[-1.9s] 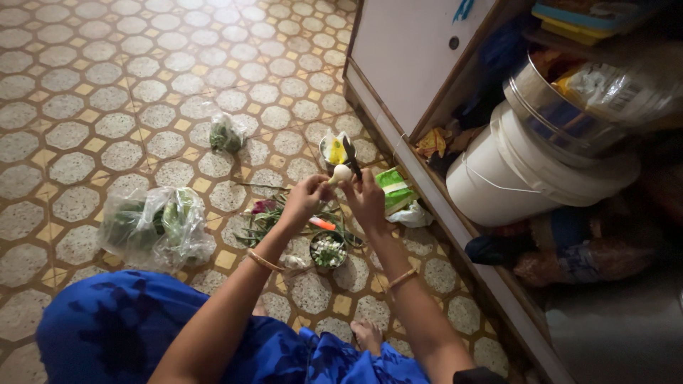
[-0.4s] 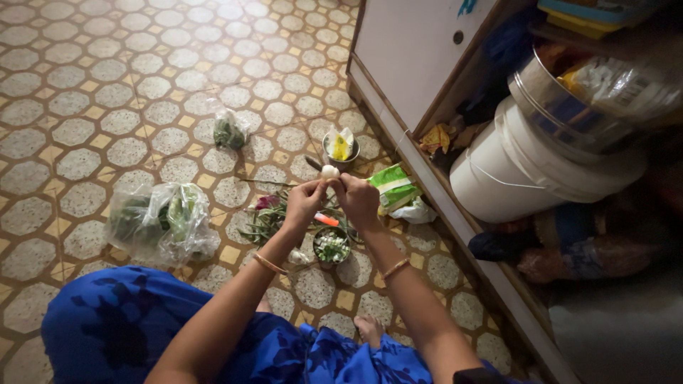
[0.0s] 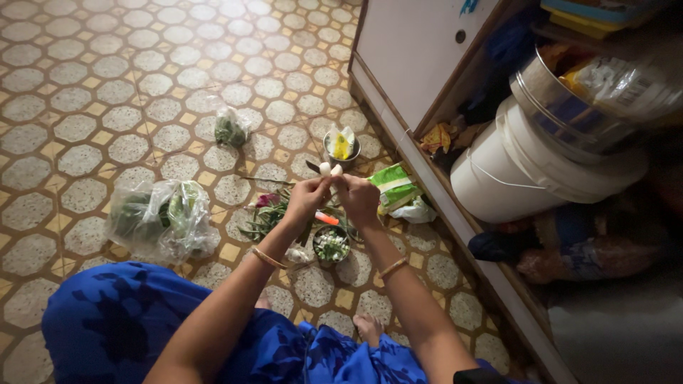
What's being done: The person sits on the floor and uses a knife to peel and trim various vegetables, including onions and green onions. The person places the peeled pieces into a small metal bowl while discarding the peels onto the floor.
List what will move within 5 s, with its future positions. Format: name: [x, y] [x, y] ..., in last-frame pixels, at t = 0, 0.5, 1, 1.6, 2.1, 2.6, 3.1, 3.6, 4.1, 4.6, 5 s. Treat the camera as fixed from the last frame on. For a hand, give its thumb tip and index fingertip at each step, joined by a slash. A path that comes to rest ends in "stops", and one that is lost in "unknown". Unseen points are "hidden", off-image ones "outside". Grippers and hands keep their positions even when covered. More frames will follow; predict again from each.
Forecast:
small dark-bladed knife: [314, 167] [316, 163] [309, 172] [343, 188] [341, 204] [337, 202] [339, 206] [347, 215] stops
white spring onion bulb: [330, 170] [331, 169] [325, 172] [326, 202] [336, 212] [336, 217] [339, 222] [341, 229] stops
left hand: [330, 177]/[332, 191] [325, 173]/[326, 186] [323, 179]/[324, 191] [326, 201]/[329, 204] [331, 210]/[336, 207] [333, 214]/[339, 213] [336, 216]/[343, 219] [337, 226]/[341, 233] [336, 222]/[341, 229] [332, 223]/[335, 230] [336, 227]/[339, 237]
right hand: [335, 175]/[339, 182] [332, 177]/[338, 187] [327, 181]/[330, 191] [349, 199]/[343, 207] [338, 216]/[342, 218] [337, 217]/[342, 220] [342, 224]/[344, 226] [342, 231]/[345, 235] [346, 226]/[343, 234] [345, 229]/[340, 244] [343, 233]/[342, 232]

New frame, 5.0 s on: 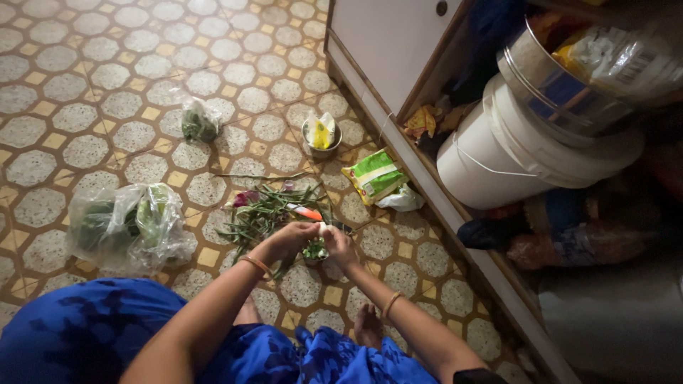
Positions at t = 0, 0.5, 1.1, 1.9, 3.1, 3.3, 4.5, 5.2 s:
small dark-bladed knife: [331, 215] [329, 217] [316, 223] [328, 220] [320, 230] stops
right hand: [325, 232]/[324, 230] [327, 230]/[324, 243] [323, 232]/[318, 250] [323, 229]/[322, 237] [323, 234]/[314, 249] [321, 235]/[318, 256] [322, 230]/[319, 248] [320, 237]/[313, 244]

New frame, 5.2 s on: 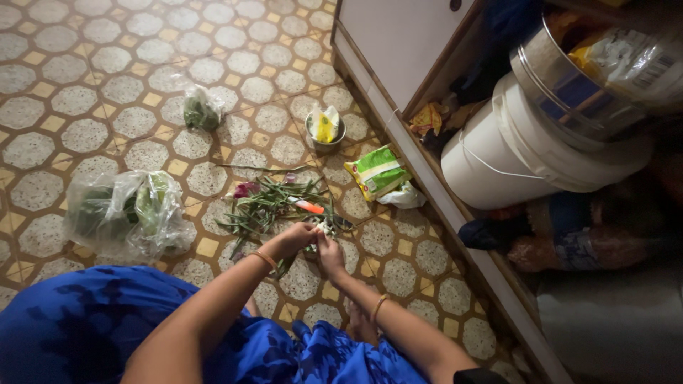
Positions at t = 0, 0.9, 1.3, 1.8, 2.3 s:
left hand: [319, 230]/[321, 238] [320, 231]/[318, 237] [308, 232]/[307, 229] [312, 224]/[310, 236] [316, 231]/[314, 236]

